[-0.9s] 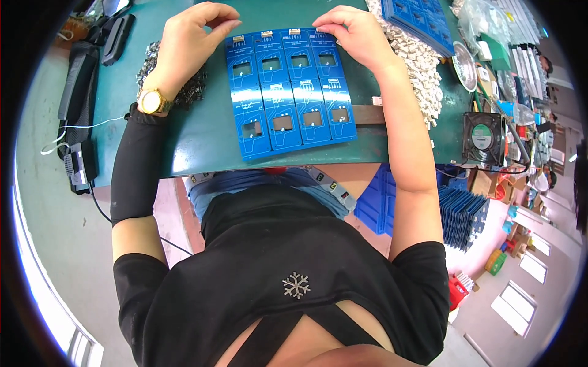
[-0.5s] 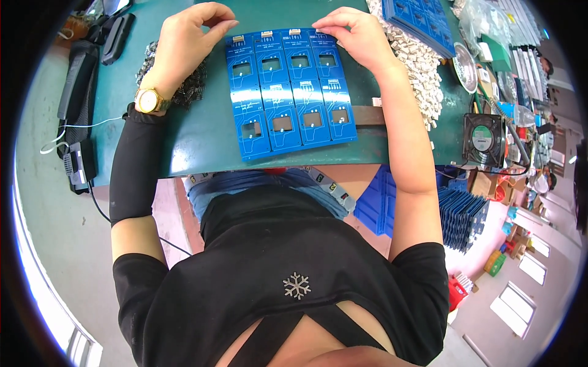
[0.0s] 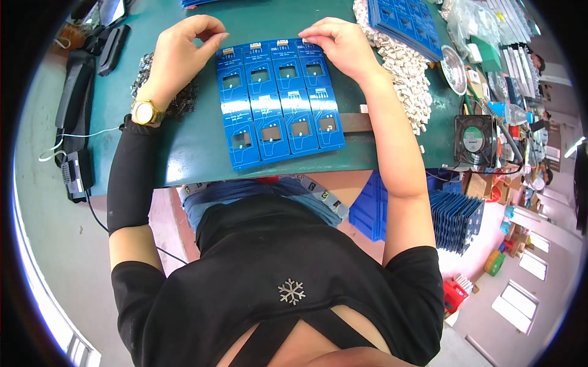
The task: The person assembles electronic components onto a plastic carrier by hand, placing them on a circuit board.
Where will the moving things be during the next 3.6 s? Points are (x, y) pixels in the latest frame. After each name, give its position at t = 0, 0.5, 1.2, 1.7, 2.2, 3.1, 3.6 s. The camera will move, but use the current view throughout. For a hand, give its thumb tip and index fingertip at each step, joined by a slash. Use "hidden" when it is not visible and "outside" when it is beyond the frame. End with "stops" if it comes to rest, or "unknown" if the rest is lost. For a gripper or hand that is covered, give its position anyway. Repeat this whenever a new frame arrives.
small white connector: hidden hidden hidden (323, 48) (322, 46) (326, 50) (272, 80)
left hand: (220, 35)/(217, 29) (222, 38)/(219, 32) (251, 24)/(251, 21) (265, 39)/(262, 36) (267, 41)/(264, 39) (247, 34)/(238, 28) (187, 53)/(177, 53)

